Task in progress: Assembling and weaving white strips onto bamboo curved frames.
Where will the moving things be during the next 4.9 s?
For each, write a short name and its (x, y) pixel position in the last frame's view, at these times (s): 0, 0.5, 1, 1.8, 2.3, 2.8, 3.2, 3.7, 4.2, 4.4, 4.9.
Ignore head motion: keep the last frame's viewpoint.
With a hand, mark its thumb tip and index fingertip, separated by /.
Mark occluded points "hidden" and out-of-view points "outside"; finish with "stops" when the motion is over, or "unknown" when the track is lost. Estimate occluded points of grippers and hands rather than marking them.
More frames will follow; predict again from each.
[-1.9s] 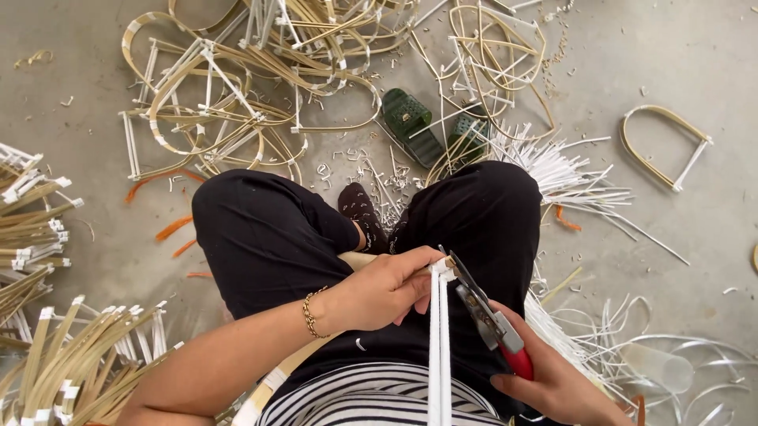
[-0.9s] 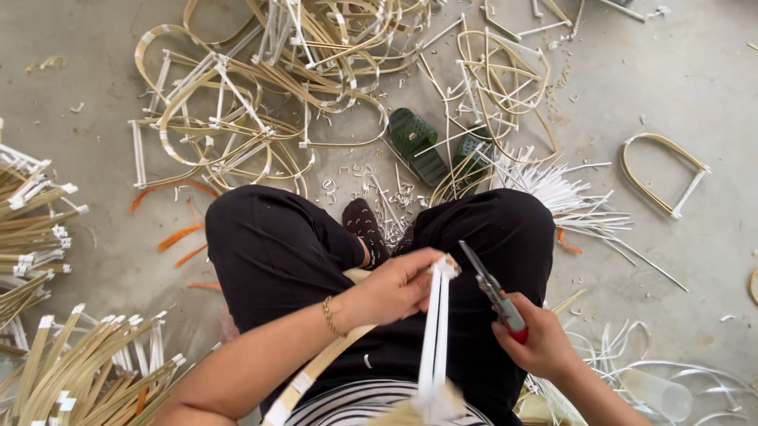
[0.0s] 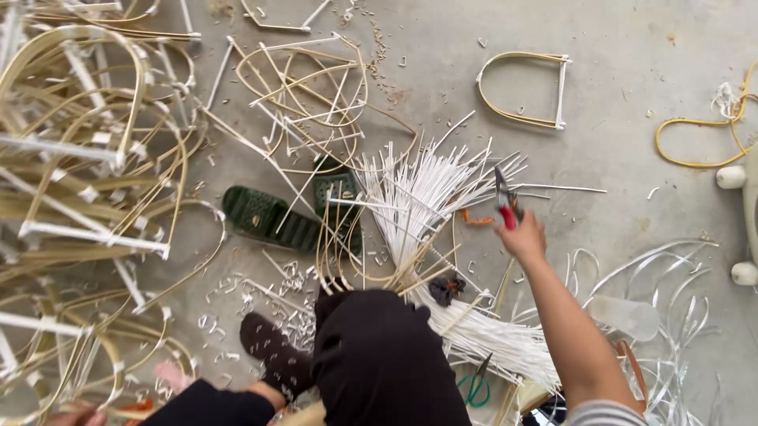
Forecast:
D-shaped bamboo frame with white crossbars: (525, 90) (503, 95) (450, 114) (258, 335) outside outside outside outside outside outside outside
red-handled pruning shears: (506, 201) (478, 131) (480, 246) stops
right hand: (494, 228)/(522, 214) (498, 170)/(506, 143) (446, 197)/(455, 179) (315, 323)/(294, 312) outside outside outside outside (477, 224)/(468, 215) (456, 248)/(456, 247) (453, 256)/(455, 254)

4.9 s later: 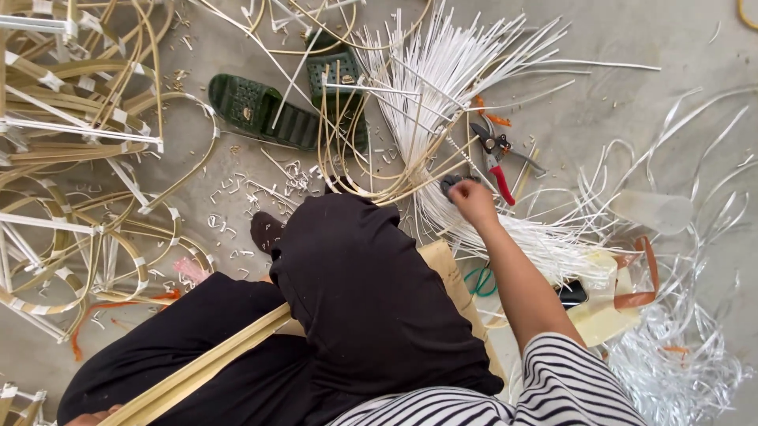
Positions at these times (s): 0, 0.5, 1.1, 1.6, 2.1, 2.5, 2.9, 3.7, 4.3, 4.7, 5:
D-shaped bamboo frame with white crossbars: (195, 369) (191, 357) (177, 358) outside outside outside outside outside outside outside outside
thin white binding strip: hidden hidden (450, 191) outside outside (138, 338) (100, 329) (218, 413) outside (66, 360) (91, 337)
left hand: (14, 373)/(44, 387) (69, 412)/(100, 405) (26, 405)/(67, 391) outside outside outside (137, 423)/outside (144, 392)/(177, 387) (148, 410)/(159, 392) outside/(147, 413) outside/(136, 417)
right hand: (455, 185)/(458, 184) (444, 202)/(449, 201) (457, 198)/(462, 194) outside outside (174, 353)/(161, 351) (136, 356)/(130, 346) outside outside (100, 375)/(142, 360) (171, 318)/(184, 314)

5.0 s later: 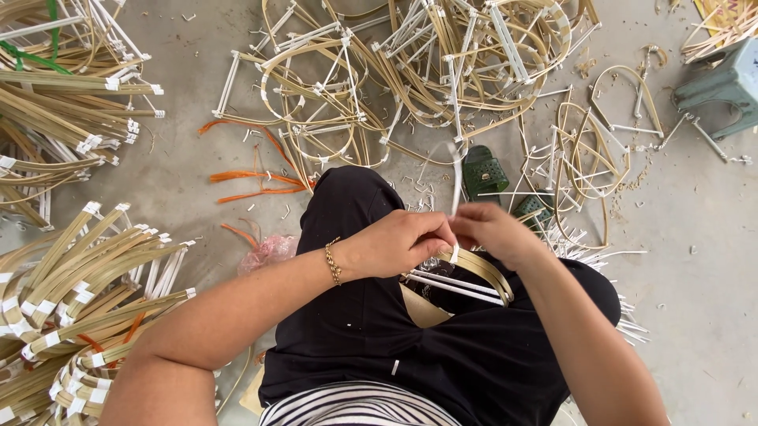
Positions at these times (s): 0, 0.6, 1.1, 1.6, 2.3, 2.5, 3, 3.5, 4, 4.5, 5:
D-shaped bamboo frame with white crossbars: (456, 275) (449, 272) (430, 264) (453, 275) (455, 279) (454, 277) (445, 270) (462, 284) (449, 272) (469, 285) (474, 253)
thin white binding strip: (457, 189) (419, 284) (436, 305) (514, 230) (497, 221) (504, 193) (465, 354) (422, 244) (439, 280) (484, 257) (506, 205)
left hand: (445, 248)/(445, 241) (440, 253)/(434, 263) (447, 240)/(443, 252) (449, 258)/(447, 256) (445, 277)/(453, 254) (438, 272)/(448, 251) (440, 270)/(446, 252) (440, 285)/(452, 263) (439, 272)/(447, 253) (438, 293)/(450, 268) (419, 219)/(452, 211)
right hand: (450, 222)/(442, 226) (451, 251)/(451, 270) (421, 289)/(433, 282) (482, 220)/(489, 242) (486, 193)/(483, 200) (553, 183)/(551, 201) (437, 306)/(452, 295) (451, 225)/(450, 236) (443, 298)/(430, 291) (466, 229)/(467, 243) (541, 206)/(532, 209)

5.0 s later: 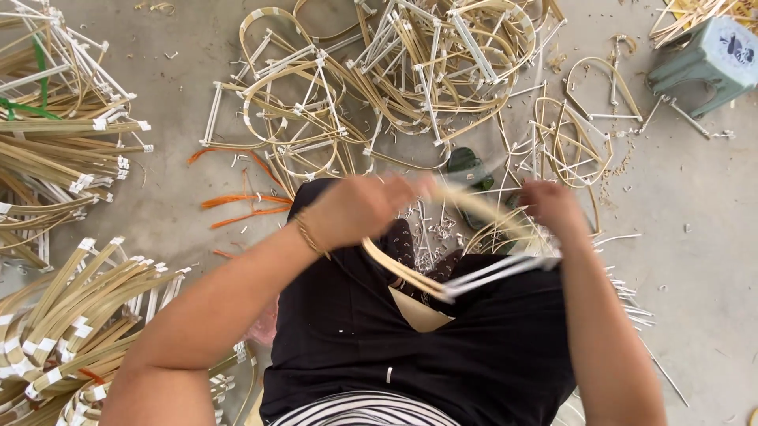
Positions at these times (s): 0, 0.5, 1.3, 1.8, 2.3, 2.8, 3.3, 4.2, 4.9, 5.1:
D-shaped bamboo frame with white crossbars: (456, 239) (461, 173) (489, 210) (487, 206) (486, 205) (457, 211) (432, 208) (441, 219) (460, 287) (443, 241)
thin white binding strip: (491, 189) (495, 227) (484, 204) (496, 238) (516, 245) (522, 232) (509, 232) (477, 212) (455, 260) (501, 220)
left hand: (404, 211)/(434, 201) (407, 210)/(421, 208) (411, 234)/(425, 248) (412, 235)/(425, 250) (412, 236)/(425, 250) (421, 243)/(431, 249) (419, 240)/(428, 259) (418, 248)/(427, 262) (427, 252)/(438, 274) (418, 240)/(433, 256)
right hand: (529, 187)/(521, 191) (545, 243)/(539, 233) (448, 223)/(456, 206) (431, 238)/(433, 226) (434, 237)/(437, 231) (435, 244)/(440, 236) (451, 243)/(458, 238) (449, 238)/(444, 235) (441, 266)/(435, 259) (442, 266)/(445, 264)

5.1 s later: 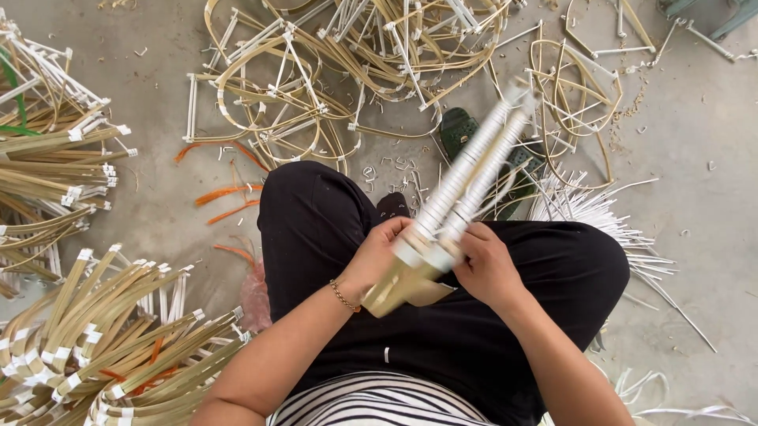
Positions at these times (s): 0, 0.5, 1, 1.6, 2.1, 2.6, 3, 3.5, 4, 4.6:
D-shaped bamboo frame with white crossbars: (438, 225) (469, 210) (355, 152) (384, 169) (584, 192) (621, 222) (583, 246) (639, 237) (632, 221) (591, 269)
green-handled scissors: hidden hidden hidden hidden outside (480, 389) (548, 401) (572, 369) (553, 358) (548, 365)
thin white binding strip: (497, 195) (457, 216) (396, 320) (434, 357) (602, 329) (609, 324) (614, 328) (609, 323) (600, 308) (504, 305)
left hand: (412, 227)/(429, 241) (419, 220)/(428, 236) (394, 199)/(400, 209) (435, 220)/(441, 228) (596, 247)/(584, 259) (625, 300)/(625, 301) (626, 309)/(622, 310) (626, 311)/(618, 310) (621, 303)/(611, 299) (496, 260)/(498, 234)
right hand: (441, 250)/(445, 248) (413, 250)/(422, 230) (450, 307)/(445, 295) (444, 341)/(441, 342) (591, 368)/(592, 353) (474, 388)/(485, 397) (551, 390)/(572, 373) (582, 364)/(615, 355) (567, 350)/(582, 347) (660, 323)/(659, 287)

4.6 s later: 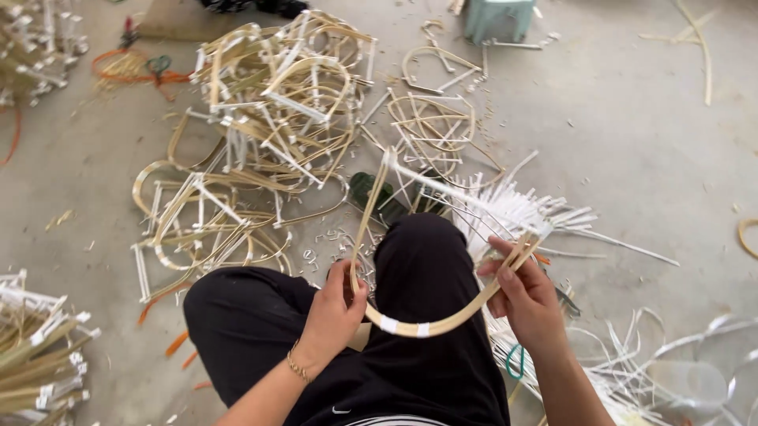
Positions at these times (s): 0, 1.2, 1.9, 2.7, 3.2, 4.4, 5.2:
D-shaped bamboo frame with white crossbars: (438, 254) (356, 315) (313, 378) (360, 325) (270, 262) (357, 301) (340, 382)
red-handled pruning shears: (527, 292) (527, 292) (527, 292) (527, 292) (527, 292) (540, 296) (446, 321)
thin white binding strip: (387, 323) (304, 350) hidden hidden hidden hidden hidden
left hand: (364, 288)/(358, 266) (293, 254)/(301, 249) (373, 397)/(376, 363) (376, 330)/(391, 309) (272, 243)/(270, 228) (386, 281)/(397, 264) (384, 295)/(398, 293)
right hand: (508, 269)/(499, 239) (420, 376)/(408, 341) (406, 353)/(428, 383) (453, 313)/(441, 330) (526, 303)/(560, 283) (539, 306)/(539, 317) (474, 381)/(447, 309)

